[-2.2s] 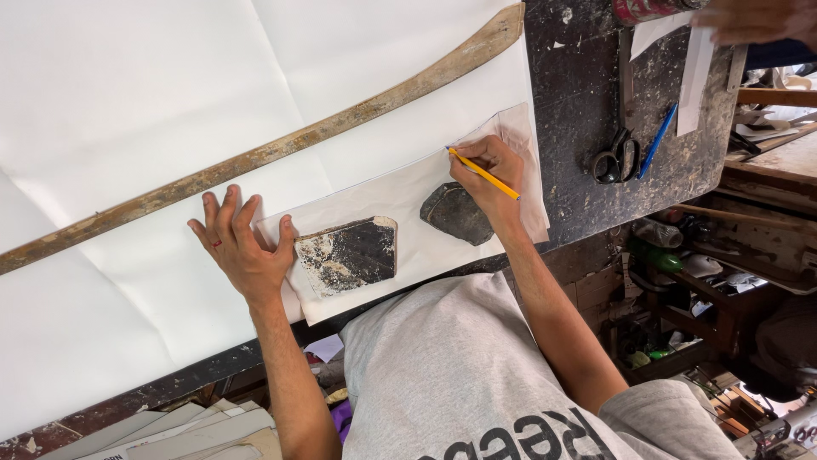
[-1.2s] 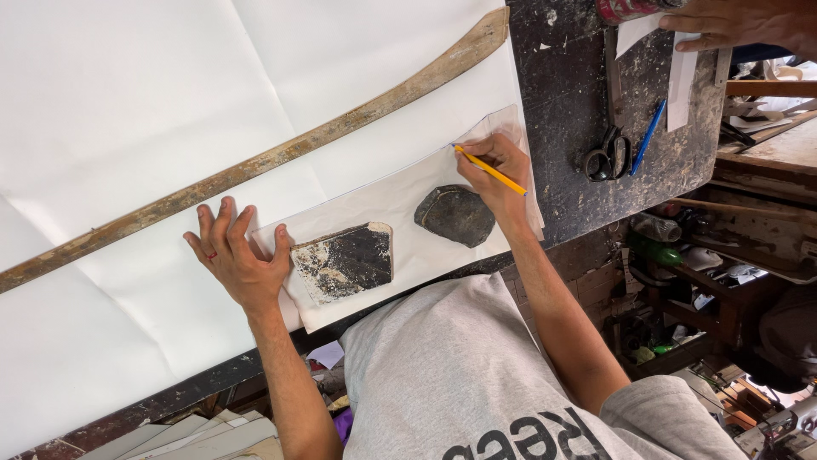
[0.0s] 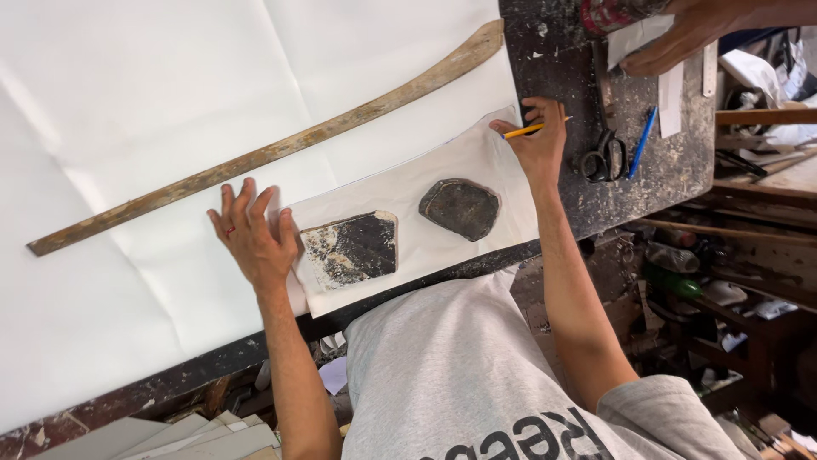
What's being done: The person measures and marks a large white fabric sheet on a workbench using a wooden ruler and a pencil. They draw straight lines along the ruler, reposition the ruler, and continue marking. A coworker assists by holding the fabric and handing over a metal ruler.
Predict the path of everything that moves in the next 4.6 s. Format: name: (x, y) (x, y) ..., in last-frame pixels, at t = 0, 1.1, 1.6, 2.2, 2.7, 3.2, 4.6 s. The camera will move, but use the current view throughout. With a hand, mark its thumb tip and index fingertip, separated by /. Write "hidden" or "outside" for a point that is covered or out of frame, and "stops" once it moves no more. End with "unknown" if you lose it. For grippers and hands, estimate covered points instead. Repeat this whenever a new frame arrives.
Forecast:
yellow pencil: (534, 128) (542, 125) (510, 186) (515, 157) (516, 156) (536, 168) (587, 188)
left hand: (288, 208)/(272, 191) (283, 202)/(267, 185) (385, 223)/(380, 200) (362, 229)/(350, 203) (363, 228)/(349, 201) (345, 247)/(330, 227) (420, 261)/(420, 244)
right hand: (489, 124)/(527, 101) (520, 101)/(533, 97) (494, 163)/(486, 153) (485, 153)/(490, 132) (486, 149)/(489, 131) (507, 157)/(511, 140) (562, 171)/(563, 165)

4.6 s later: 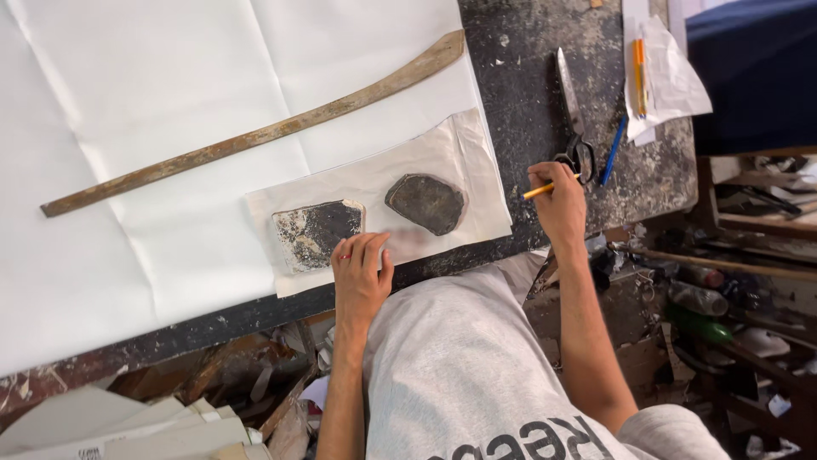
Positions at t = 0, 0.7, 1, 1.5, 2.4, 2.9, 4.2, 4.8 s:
yellow pencil: (550, 187) (509, 88) (502, 108) stops
long curved wooden ruler: (262, 135) (262, 135) (262, 135) (262, 135) (262, 135) (262, 135) (262, 135) (244, 105)
left hand: (387, 252)/(385, 234) (376, 302)/(367, 292) (393, 273)/(385, 261) (415, 254)/(411, 237) (303, 262)/(292, 249) (222, 201)/(204, 183) (219, 174)/(209, 158) (166, 158)/(158, 141)
right hand: (533, 175)/(534, 169) (513, 98)/(524, 79) (509, 155)/(510, 145) (504, 209)/(510, 195) (512, 198)/(526, 188) (496, 200)/(510, 186) (451, 152)/(452, 135) (401, 47)/(372, 13)

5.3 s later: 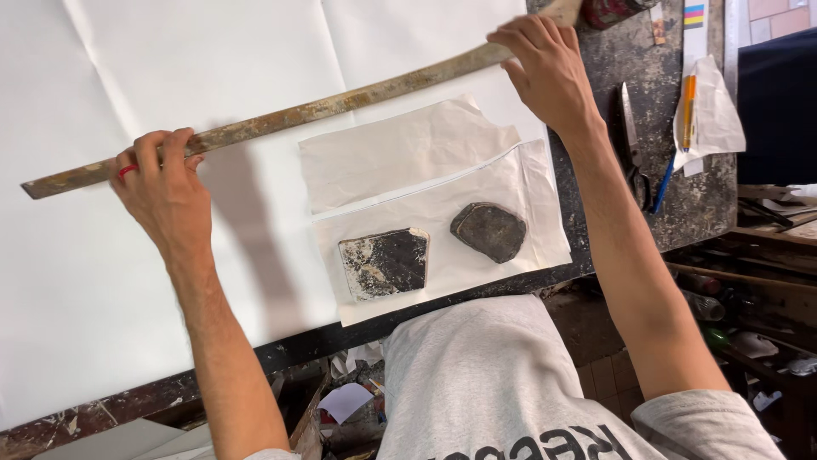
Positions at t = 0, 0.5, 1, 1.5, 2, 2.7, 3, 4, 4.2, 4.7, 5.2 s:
long curved wooden ruler: (313, 111) (379, 239) (252, 127) (293, 175) (337, 166) (338, 156) (342, 149) (307, 177) (264, 160) (297, 120) (301, 107)
rounded dark stone weight: (488, 231) (488, 231) (486, 227) (484, 222) (483, 222) (472, 194) (421, 154) (409, 144) stops
left hand: (196, 157)/(187, 142) (273, 259)/(267, 253) (242, 295)/(234, 294) (289, 280)/(273, 303) (371, 264)/(318, 272) (373, 264)/(323, 271) (373, 263)/(325, 271) (316, 268)/(296, 286) (284, 269)/(269, 286) (248, 211)/(228, 226) (247, 202)/(227, 212)
right hand: (506, 64)/(495, 39) (529, 221)/(530, 215) (480, 260)/(502, 201) (479, 250)/(498, 194) (477, 249)/(497, 197) (472, 227)/(483, 164) (430, 187)/(426, 121) (416, 285)/(408, 266) (410, 321)/(402, 303) (430, 338)/(430, 324) (447, 327)/(447, 314)

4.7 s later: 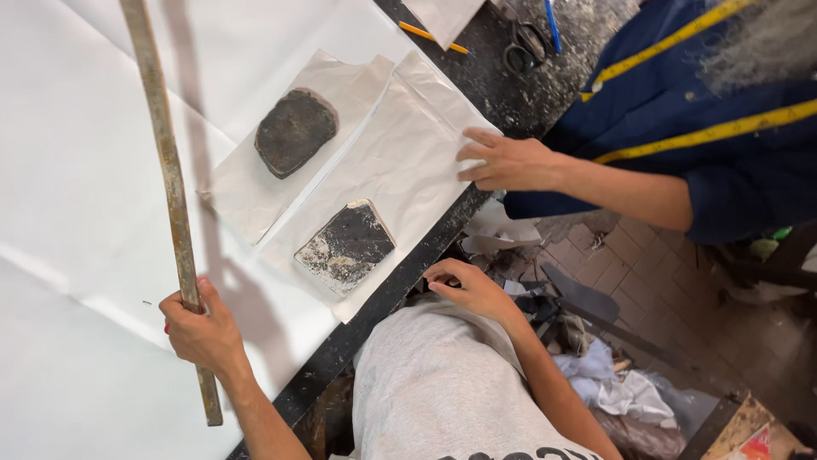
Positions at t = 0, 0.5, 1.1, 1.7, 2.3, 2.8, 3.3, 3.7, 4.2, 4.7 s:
long curved wooden ruler: (171, 172) (171, 159) (190, 121) (363, 30) (389, 60) (394, 60) (396, 66) (402, 61) (401, 60) (414, 51)
left hand: (205, 279)/(197, 303) (203, 272)/(192, 291) (320, 231)/(314, 228) (440, 134)/(422, 115) (417, 124)/(407, 88) (413, 126)/(408, 93) (424, 123)/(416, 92) (432, 107)/(418, 73) (336, 108)/(295, 73) (321, 155)/(281, 85)
right hand: (432, 288)/(426, 277) (440, 270)/(435, 260) (401, 243)/(383, 225) (483, 166)/(470, 159) (503, 205)/(505, 178) (504, 205)/(506, 185) (502, 207)/(505, 216) (514, 203)/(516, 211) (527, 196)/(535, 209) (539, 208)/(546, 223)

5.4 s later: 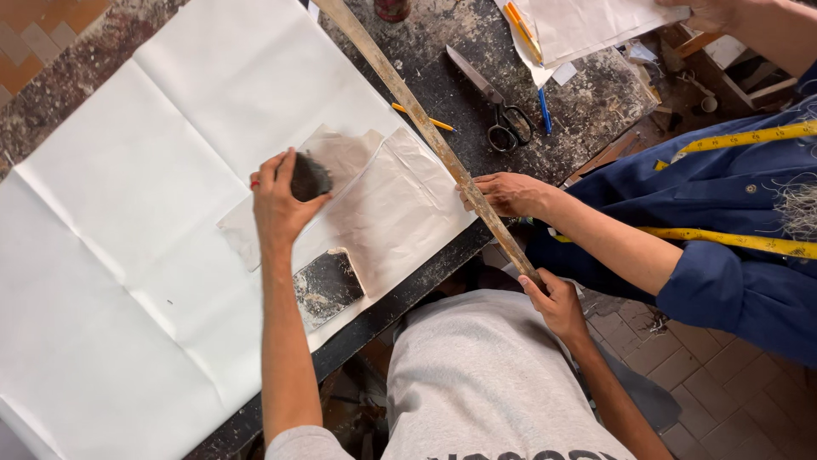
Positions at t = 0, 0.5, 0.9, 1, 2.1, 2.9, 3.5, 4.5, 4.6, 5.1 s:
long curved wooden ruler: (419, 118) (392, 134) (357, 103) (361, 98) (379, 51) stops
rounded dark stone weight: (300, 176) (408, 206) (404, 212) stops
metal ruler: hidden hidden hidden hidden (509, 45) (498, 60) (457, 109) (441, 195) stops
left hand: (330, 203)/(293, 153) (426, 227)/(409, 181) (428, 236)/(401, 195) (421, 243)/(394, 208) (368, 336)/(357, 328) (385, 324)/(378, 315) (417, 266)/(409, 253) (431, 187)/(409, 146) (432, 187)/(409, 144) (436, 185)/(409, 140)
right hand: (522, 278)/(534, 298) (513, 272)/(525, 289) (471, 244)/(478, 258) (464, 230)/(472, 244) (506, 119)/(541, 96) (496, 74)/(502, 52) (493, 154)/(493, 146) (486, 251)/(491, 255) stops

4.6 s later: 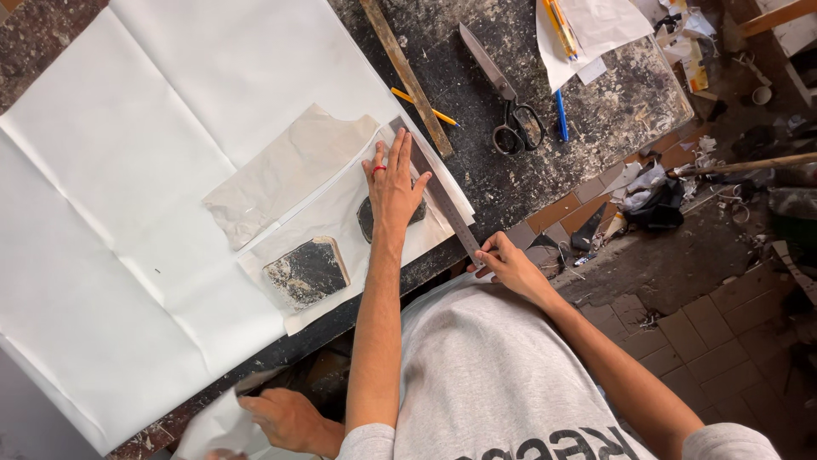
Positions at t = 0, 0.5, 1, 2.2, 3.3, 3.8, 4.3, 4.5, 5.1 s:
left hand: (432, 176)/(410, 129) (435, 174)/(410, 124) (435, 177)/(407, 127) (440, 192)/(407, 139) (441, 197)/(405, 137) stops
right hand: (481, 251)/(486, 255) (483, 246)/(486, 252) (482, 247)/(487, 251) (492, 257)/(499, 256) (491, 258)/(498, 258) (491, 256)/(497, 256) (490, 254)/(498, 254) (487, 220)/(501, 217) (462, 124)/(475, 110)

